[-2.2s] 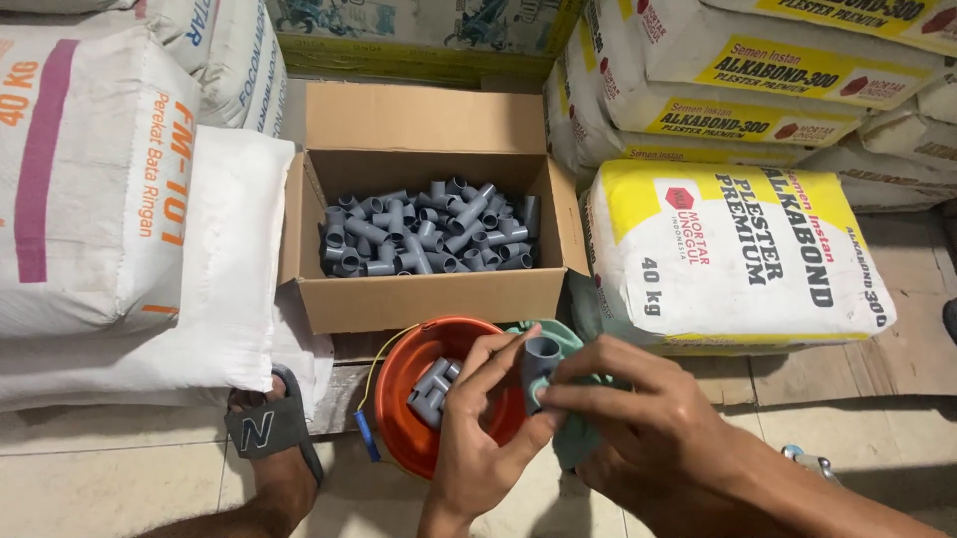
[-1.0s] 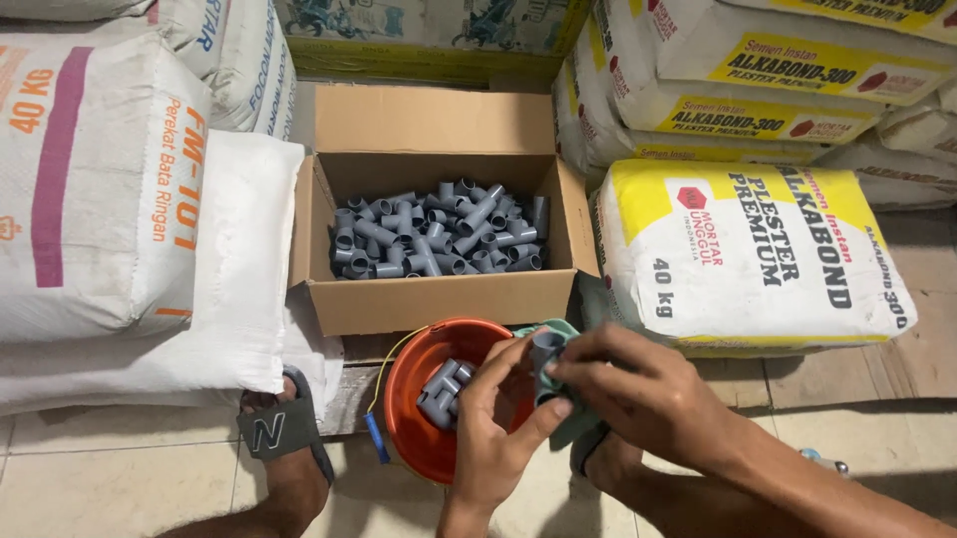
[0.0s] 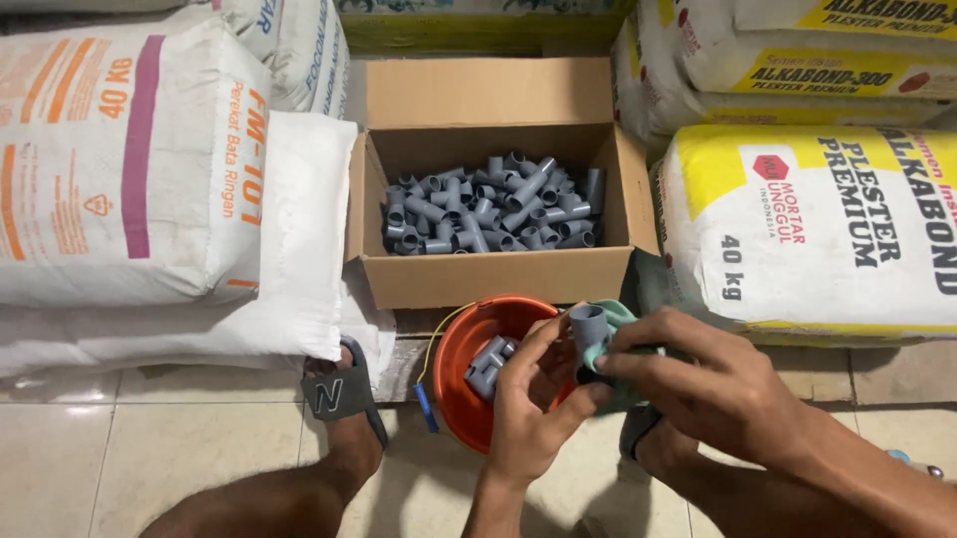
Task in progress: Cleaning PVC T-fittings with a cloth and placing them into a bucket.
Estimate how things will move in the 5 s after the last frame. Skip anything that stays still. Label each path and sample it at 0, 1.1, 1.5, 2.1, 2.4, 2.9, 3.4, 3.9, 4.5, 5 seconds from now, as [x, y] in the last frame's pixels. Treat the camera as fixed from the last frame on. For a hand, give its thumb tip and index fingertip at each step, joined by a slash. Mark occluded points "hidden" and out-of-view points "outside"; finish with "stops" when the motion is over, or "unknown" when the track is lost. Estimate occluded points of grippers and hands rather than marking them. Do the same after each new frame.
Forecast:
gray PVC T-fitting: [591, 342] [558, 301] [559, 289] [531, 239] [524, 234] [516, 250] [517, 246] [527, 258] [535, 278] [539, 275]
green cloth: [619, 356] [596, 359] [591, 319] [541, 320] [591, 317] [594, 333] [619, 335] [600, 338] [617, 334] [610, 333]
left hand: [607, 383]/[587, 305] [584, 344]/[555, 271] [575, 316]/[544, 249] [538, 262]/[525, 215] [532, 256]/[512, 222] [525, 269]/[509, 236] [526, 270]/[501, 232] [540, 282]/[524, 232] [558, 307]/[537, 241] [554, 301]/[542, 241]
right hand: [641, 377]/[604, 367] [582, 301]/[572, 309] [600, 282]/[581, 267] [551, 276]/[545, 247] [552, 265]/[539, 253] [545, 277]/[537, 256] [541, 279]/[559, 234] [550, 269]/[545, 256] [566, 275]/[557, 265] [571, 264]/[565, 253]

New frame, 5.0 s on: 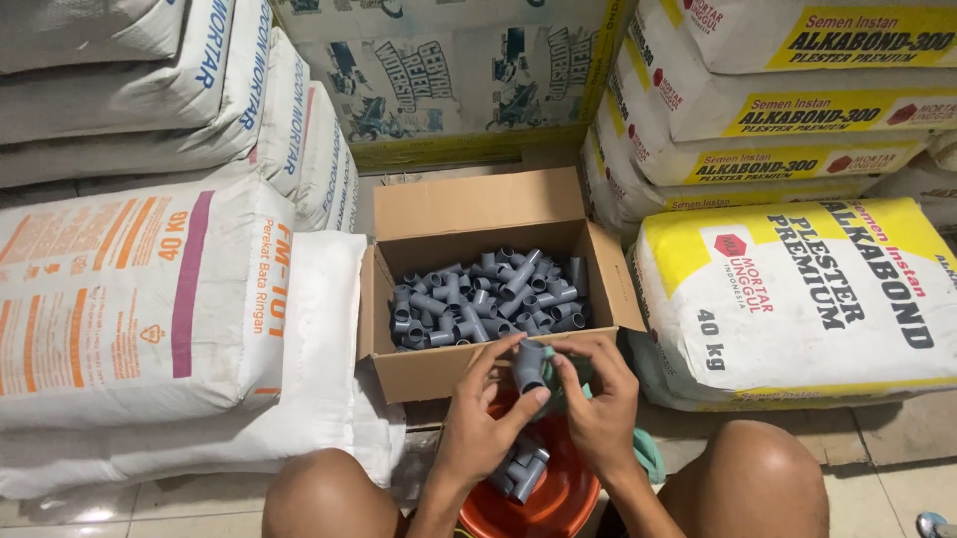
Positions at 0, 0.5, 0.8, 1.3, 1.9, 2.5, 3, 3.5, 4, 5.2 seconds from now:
gray PVC T-fitting: [529, 368] [525, 361] [527, 364] [511, 345] [514, 341] [520, 348] [516, 348] [523, 353] [533, 384] [516, 355]
green cloth: [598, 415] [602, 418] [618, 425] [614, 427] [615, 428] [620, 428] [613, 424] [587, 409] [582, 397] [603, 420]
left hand: [544, 390]/[529, 337] [539, 386]/[518, 331] [539, 388]/[521, 333] [516, 367]/[501, 323] [513, 369]/[492, 321] [529, 377]/[506, 324] [513, 369]/[492, 340] [522, 376]/[509, 327] [540, 409]/[546, 351] [529, 378]/[499, 335]
right hand: [557, 355]/[551, 345] [545, 368]/[539, 356] [546, 358]/[539, 344] [528, 374]/[520, 361] [526, 376]/[521, 360] [545, 359]/[537, 347] [534, 386]/[533, 380] [558, 349]/[555, 337] [549, 355]/[540, 351] [545, 366]/[539, 353]

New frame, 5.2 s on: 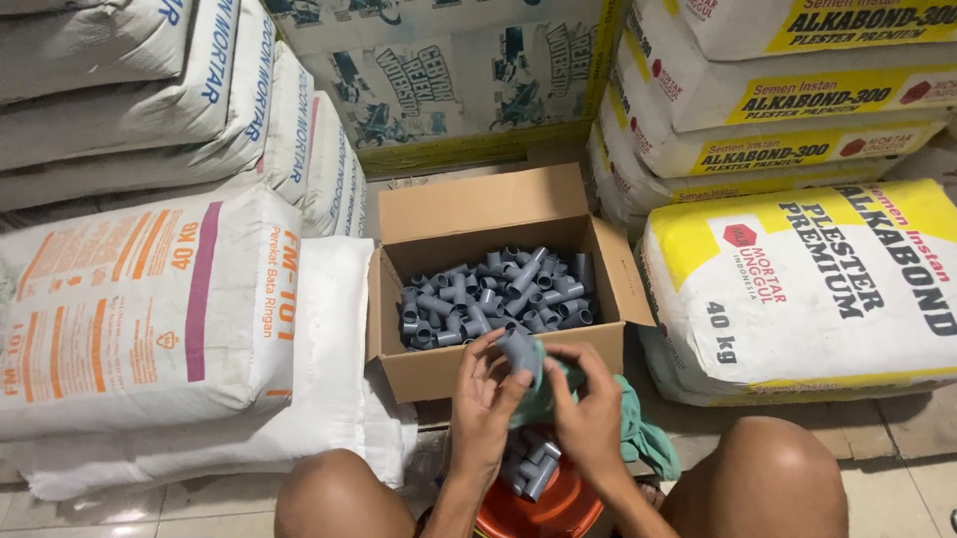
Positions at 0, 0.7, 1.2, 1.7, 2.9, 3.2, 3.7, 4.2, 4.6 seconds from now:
gray PVC T-fitting: [517, 353] [523, 354] [522, 358] [516, 356] [502, 351] [509, 351] [516, 334] [539, 362] [512, 342]
green cloth: [606, 415] [567, 408] [601, 413] [627, 420] [618, 415] [621, 416] [621, 411] [615, 420] [570, 372]
left hand: [529, 375]/[501, 333] [532, 381]/[501, 346] [542, 385]/[514, 347] [529, 382]/[495, 319] [511, 359]/[493, 339] [500, 360]/[494, 348] [516, 356]/[508, 331] [537, 379]/[540, 353] [510, 361]/[507, 343]
right hand: [547, 363]/[541, 350] [553, 355]/[547, 340] [551, 358]/[545, 346] [543, 379]/[541, 366] [520, 379]/[518, 363] [525, 367]/[531, 347] [542, 353]/[542, 332] [550, 353]/[543, 348] [571, 334]/[576, 325]

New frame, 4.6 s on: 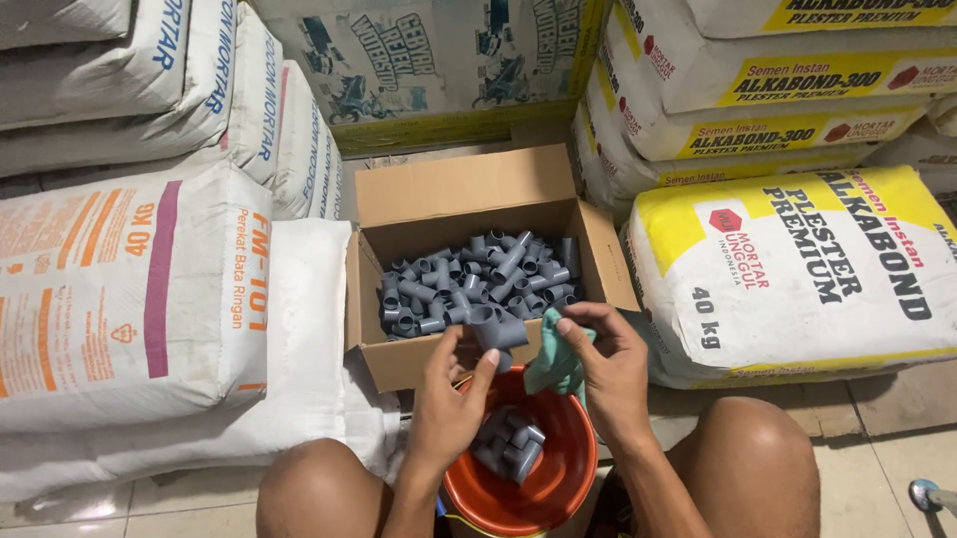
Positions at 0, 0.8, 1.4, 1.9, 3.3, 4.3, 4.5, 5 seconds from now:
gray PVC T-fitting: [498, 332] [497, 323] [501, 348] [504, 343] [502, 339] [505, 344] [497, 342] [451, 322]
green cloth: [558, 362] [581, 398] [610, 404] [606, 401] [613, 403] [606, 402] [608, 399] [555, 367]
left hand: [496, 351]/[493, 333] [484, 344]/[483, 318] [486, 366]/[492, 327] [500, 364]/[499, 319] [487, 351]/[493, 314] [477, 355]/[492, 318] [458, 334]/[469, 315] [458, 339]/[422, 308]
right hand: [559, 323]/[564, 313] [529, 344]/[526, 336] [506, 365]/[502, 364] [515, 357]/[508, 348] [521, 357]/[510, 334] [511, 356]/[504, 343] [520, 356]/[507, 339] [534, 340]/[541, 311]

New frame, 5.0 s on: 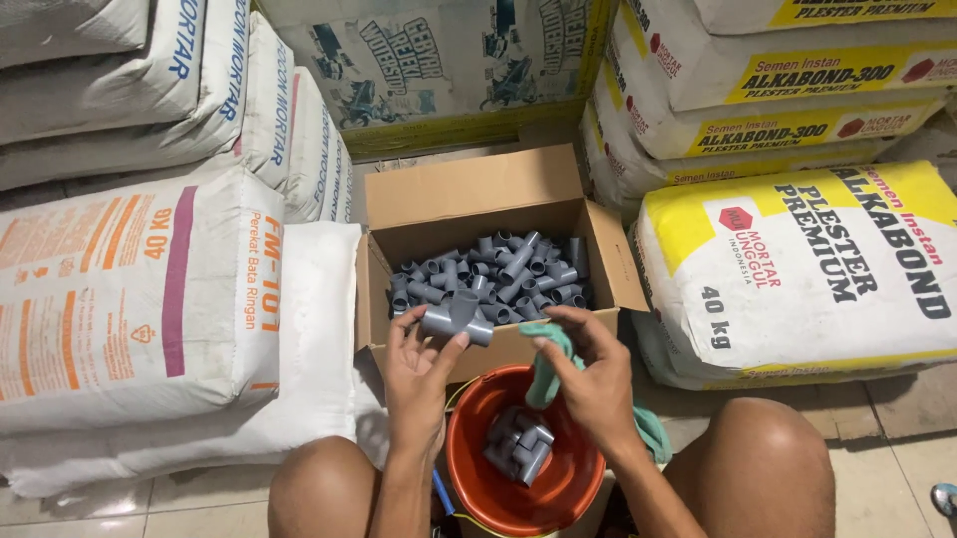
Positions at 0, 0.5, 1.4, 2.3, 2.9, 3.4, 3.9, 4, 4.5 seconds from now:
gray PVC T-fitting: [456, 321] [495, 329] [487, 329] [493, 333] [489, 341] [490, 340] [471, 314] [485, 321] [496, 325]
green cloth: [559, 366] [611, 401] [614, 400] [616, 399] [614, 395] [615, 391] [607, 379] [611, 388] [614, 394]
left hand: [463, 338]/[428, 308] [500, 351]/[466, 318] [492, 351]/[461, 312] [500, 355]/[478, 302] [479, 365]/[477, 322] [471, 361]/[473, 333] [484, 334]/[466, 311] [498, 341]/[480, 310] [503, 345]/[487, 323]
right hand: [537, 339]/[545, 310] [535, 349]/[533, 341] [523, 354]/[511, 339] [511, 356]/[511, 343] [515, 353]/[510, 334] [514, 351]/[507, 345] [542, 334]/[536, 307] [528, 345]/[524, 323] [529, 343]/[521, 331]

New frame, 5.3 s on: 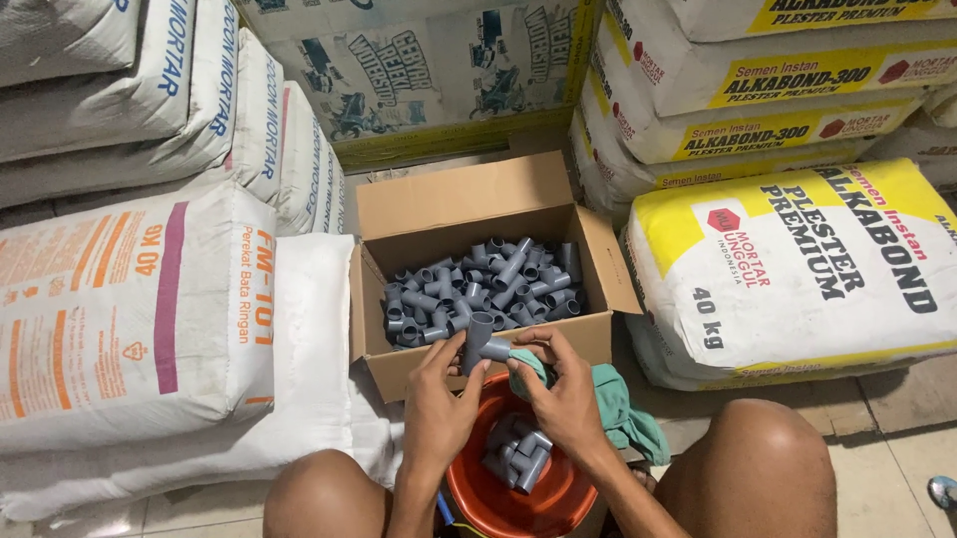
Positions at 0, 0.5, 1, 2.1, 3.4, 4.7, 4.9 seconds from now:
gray PVC T-fitting: [483, 344] [478, 337] [483, 342] [501, 355] [513, 364] [524, 327] [535, 344]
green cloth: [610, 403] [607, 402] [603, 396] [595, 391] [609, 405] [616, 403] [588, 356]
left hand: [488, 360]/[469, 327] [478, 351]/[462, 324] [481, 359]/[472, 325] [487, 371]/[496, 335] [487, 380]/[505, 342] [523, 353]/[503, 335] [534, 363]/[522, 346]
right hand: [511, 360]/[515, 340] [504, 354]/[502, 342] [497, 364]/[493, 351] [513, 371]/[508, 366] [524, 383]/[518, 370] [542, 349]/[544, 336] [568, 323]/[561, 313]

